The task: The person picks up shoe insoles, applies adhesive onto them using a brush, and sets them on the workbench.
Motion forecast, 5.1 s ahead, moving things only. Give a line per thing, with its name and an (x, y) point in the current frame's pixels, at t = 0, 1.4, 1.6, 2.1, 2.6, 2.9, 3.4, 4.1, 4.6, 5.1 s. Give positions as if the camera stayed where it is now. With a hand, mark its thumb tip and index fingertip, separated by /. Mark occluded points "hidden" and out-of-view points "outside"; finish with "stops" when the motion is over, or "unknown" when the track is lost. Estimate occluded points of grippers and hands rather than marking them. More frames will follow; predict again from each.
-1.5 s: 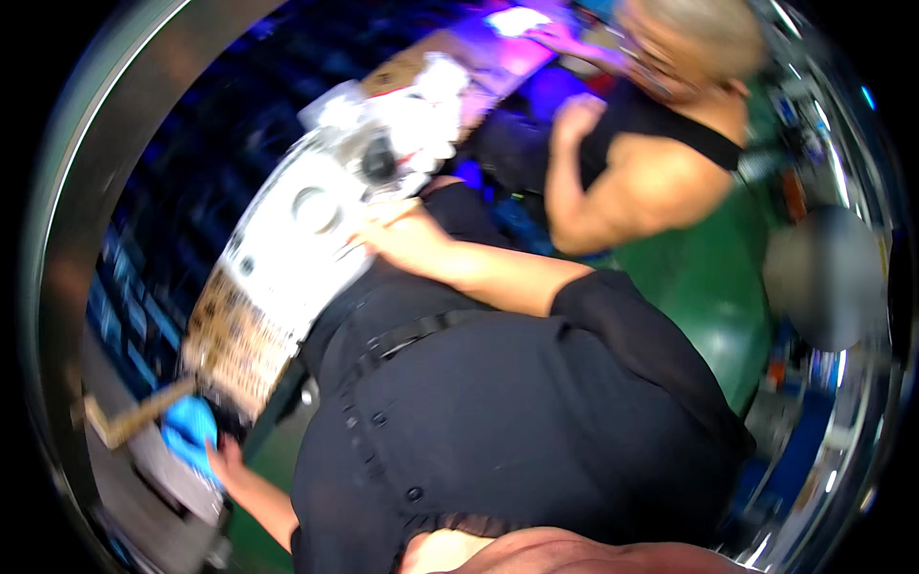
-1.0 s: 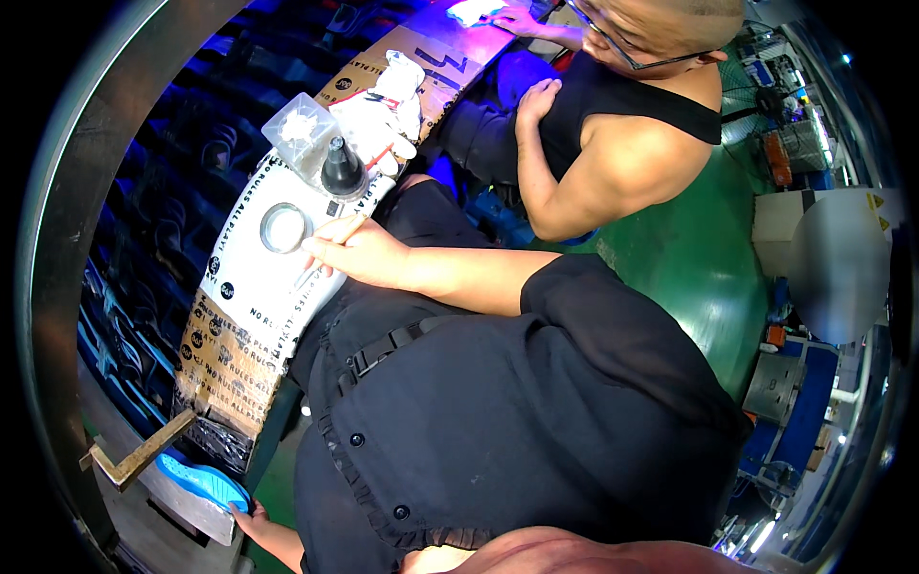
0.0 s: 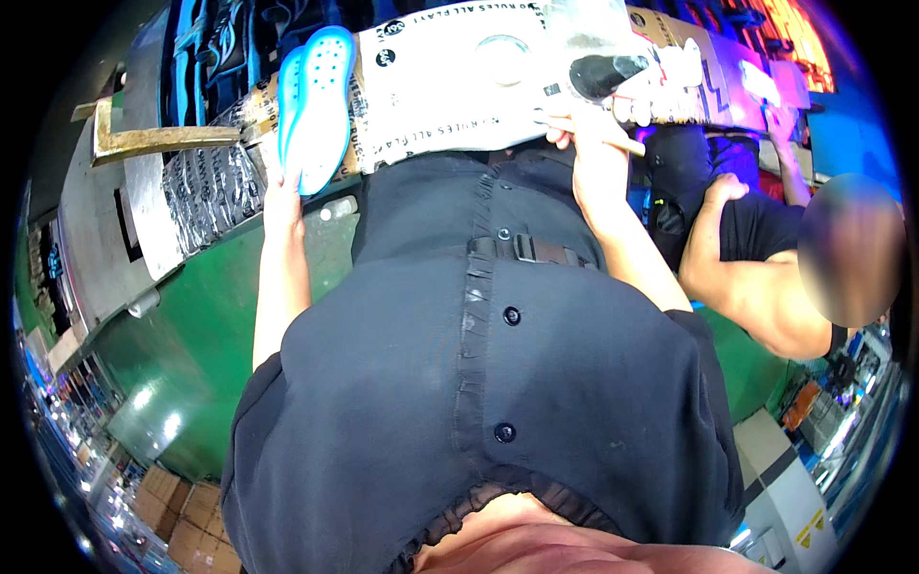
wooden-handled glue brush: (592, 133) hidden hidden (619, 141) (593, 128) (592, 125) (600, 131) (611, 130) (626, 140) (574, 147)
stack of blue insoles: (322, 112) (721, 459) (765, 302) (386, 43) (285, 60) (276, 67) (275, 62) (292, 64) (316, 19) (344, 16)
stack of blue insoles: (292, 103) (326, 120) stops
left hand: (293, 161)/(290, 154) (756, 349)/(756, 324) (760, 260)/(756, 235) (358, 161)/(368, 113) (300, 143)/(326, 123) (328, 124)/(316, 101) (359, 114)/(337, 97) (369, 116)/(341, 99) (418, 103)/(399, 83) (441, 105)/(414, 82)
right hand: (576, 113)/(552, 117) (632, 141)/(608, 142) (650, 159)/(625, 157) (629, 126)/(598, 126) (598, 110)/(567, 113) (596, 109)/(569, 115) (605, 112)/(574, 117) (616, 111)/(582, 114) (634, 119)/(597, 120) (568, 127)/(546, 128)

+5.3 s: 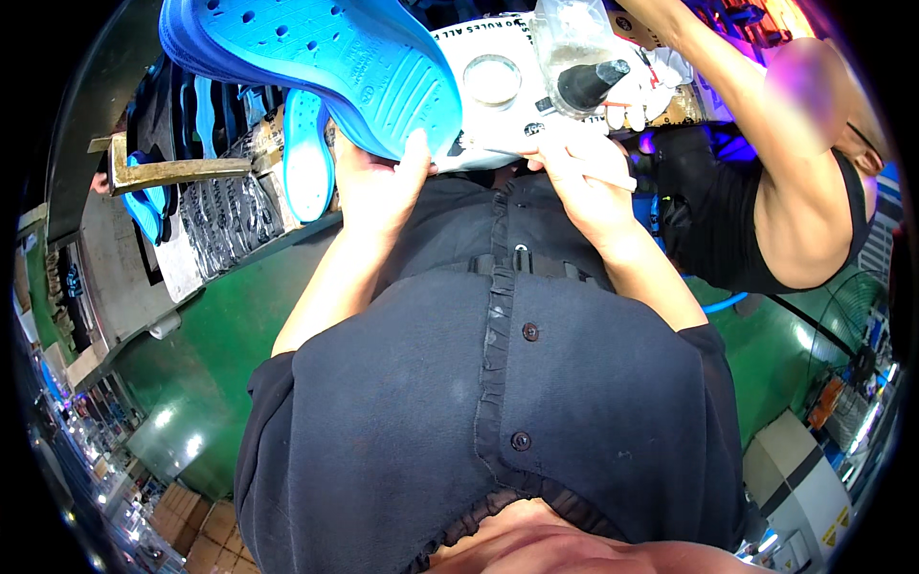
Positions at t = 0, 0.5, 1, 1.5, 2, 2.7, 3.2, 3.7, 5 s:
wooden-handled glue brush: (554, 162) (570, 168) (549, 171) (559, 174) (603, 155) (600, 148) (602, 137) (596, 135) (557, 150)
stack of blue insoles: (319, 57) (322, 61) (310, 67) (303, 73) (319, 47) hidden hidden hidden hidden
stack of blue insoles: (307, 155) (307, 155) (307, 155) (307, 155) (307, 155) (308, 146) (309, 144) (311, 114) (361, 67)
right hand: (544, 147)/(529, 148) (550, 145)/(539, 146) (532, 157)/(522, 155) (544, 152)/(529, 158) (601, 129)/(573, 139) (609, 128)/(580, 136) (608, 115)/(580, 124) (599, 111)/(572, 120) (538, 133)/(527, 137)

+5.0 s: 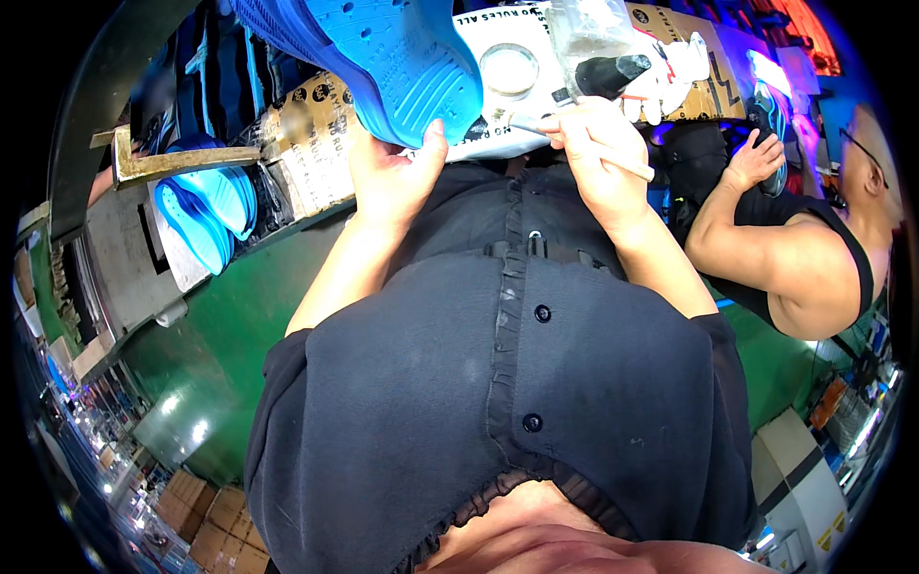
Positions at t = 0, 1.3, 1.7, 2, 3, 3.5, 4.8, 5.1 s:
wooden-handled glue brush: (577, 145) (567, 152) (566, 148) (617, 152) (637, 148) (608, 146) (610, 138) (598, 133)
stack of blue insoles: (376, 55) (363, 61) (360, 65) (339, 40) hidden hidden hidden hidden
stack of blue insoles: (225, 198) (225, 198) (225, 198) (225, 198) (225, 198) (210, 189) (345, 119) (346, 124)
left hand: (440, 127)/(413, 95) (444, 131)/(413, 98) (441, 128)/(422, 110) (431, 117)/(410, 92) (348, 138)/(348, 133) (235, 206)/(243, 206) (342, 183)/(315, 174) (339, 178)/(327, 182)
right hand: (559, 127)/(548, 131) (555, 132)/(539, 136) (550, 133)/(538, 136) (597, 127)/(581, 130) (639, 128)/(615, 133) (596, 123)/(575, 128) (599, 118)/(580, 123) (587, 114)/(565, 119)

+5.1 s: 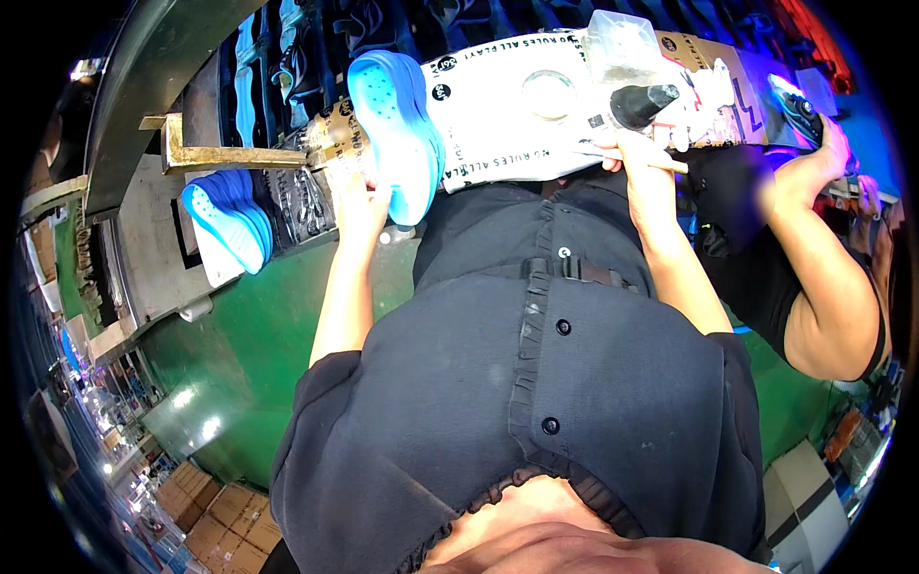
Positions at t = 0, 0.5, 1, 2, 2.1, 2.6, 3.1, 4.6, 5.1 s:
wooden-handled glue brush: (632, 156) (643, 147) (615, 174) (603, 175) (617, 173) (624, 175) (646, 167) (633, 152) (630, 158)
stack of blue insoles: (395, 136) (393, 115) (441, 67) (421, 69) (417, 71) (408, 79) (403, 64) hidden hidden
stack of blue insoles: (227, 221) (227, 221) (227, 221) (227, 221) (227, 221) (227, 221) (227, 221) (227, 221) (261, 239)
left hand: (383, 188)/(371, 191) (415, 191)/(411, 158) (493, 144)/(454, 109) (491, 143)/(454, 104) (491, 145)/(455, 106) (493, 148)/(458, 114) (492, 138)/(455, 104) (251, 267)/(267, 268) (287, 285)/(282, 274)
right hand: (622, 138)/(602, 143) (637, 124)/(611, 131) (598, 152)/(586, 158) (585, 157)/(575, 159) (594, 152)/(584, 154) (597, 154)/(587, 161) (623, 142)/(607, 150) (636, 128)/(614, 139) (636, 134)/(615, 144)

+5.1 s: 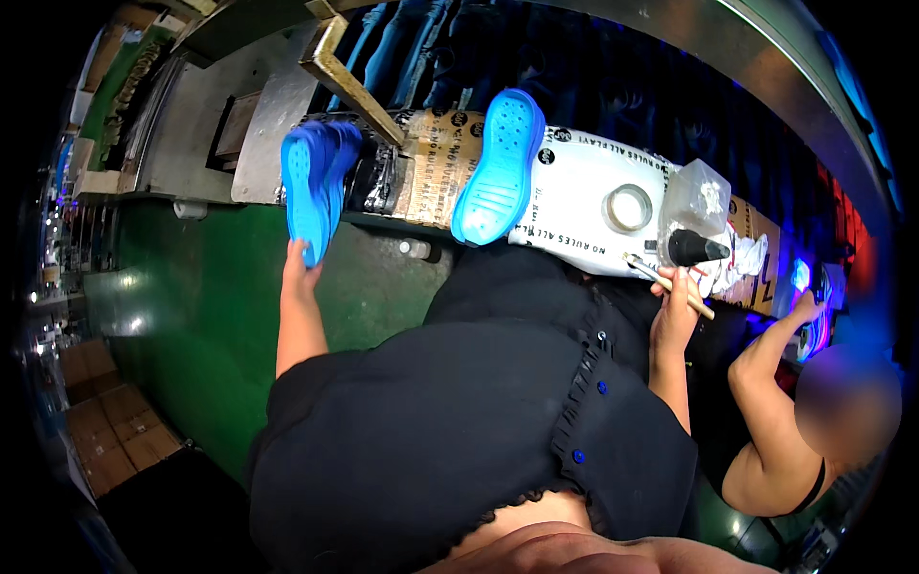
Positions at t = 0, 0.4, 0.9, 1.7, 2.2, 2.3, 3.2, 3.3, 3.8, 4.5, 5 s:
wooden-handled glue brush: (669, 286) (666, 281) (672, 284) (687, 292) (659, 292) (665, 293) (663, 297) (654, 295) (657, 300) (660, 292) (692, 307)
stack of blue insoles: (498, 166) (498, 166) (498, 166) (541, 130) (585, 160) (581, 158) (574, 156) (573, 155) (570, 151) (578, 158) (628, 119)
stack of blue insoles: (314, 187) (396, 197) (427, 158) (463, 164) stops
left hand: (306, 242)/(304, 229) (367, 256)/(366, 233) (400, 199)/(386, 185) (556, 209)/(533, 162) (578, 221)/(564, 165) (577, 219)/(563, 163) (577, 226)/(565, 172) (581, 226)/(566, 172) (580, 220)/(564, 169) (582, 221)/(569, 169) (602, 189)/(591, 133)
right hand: (682, 270)/(662, 270) (671, 259)/(651, 260) (675, 267)/(656, 267) (686, 272)/(672, 264) (653, 271)/(643, 269) (664, 273)/(650, 270) (662, 274)/(648, 271) (656, 274)/(643, 272) (656, 277)/(641, 274) (659, 272)/(647, 269) (689, 288)/(673, 289)

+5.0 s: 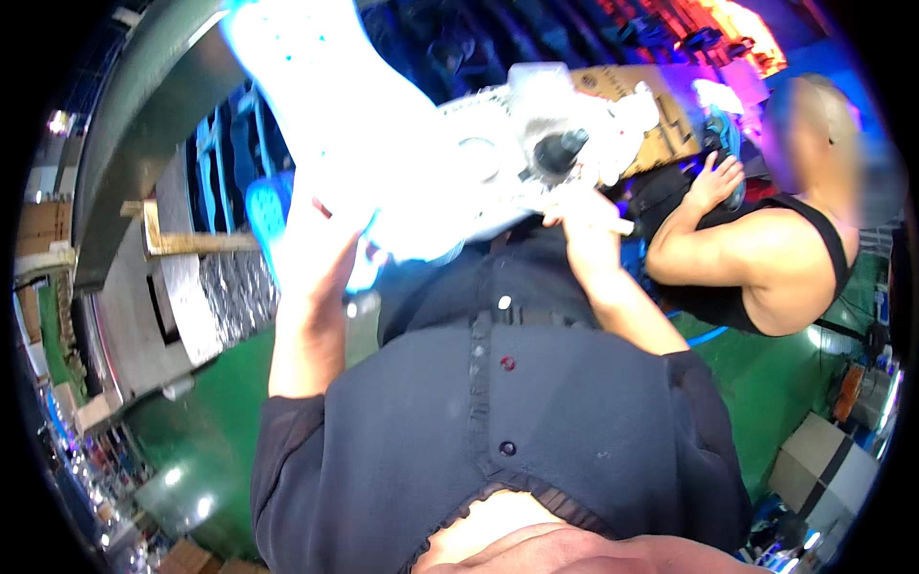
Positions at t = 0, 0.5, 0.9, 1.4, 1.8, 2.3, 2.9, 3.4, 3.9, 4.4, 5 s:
wooden-handled glue brush: (582, 215) (569, 213) (574, 208) (538, 165) (516, 164) (517, 160) (545, 208) (527, 225) (527, 222) (517, 228) (513, 230)
stack of blue insoles: (332, 234) (332, 234) (332, 234) (346, 208) (347, 209) (347, 216) (340, 173) (352, 181) (361, 184) (358, 184) (351, 189)
right hand: (563, 200)/(551, 211) (571, 197)/(553, 206) (568, 189)/(548, 201) (527, 153)/(517, 159) (491, 164)/(489, 167) (499, 159)/(495, 164) (532, 186)/(508, 195) (510, 207)/(498, 213) (508, 210)/(501, 214) (497, 216)/(490, 220) (496, 217)/(489, 216)

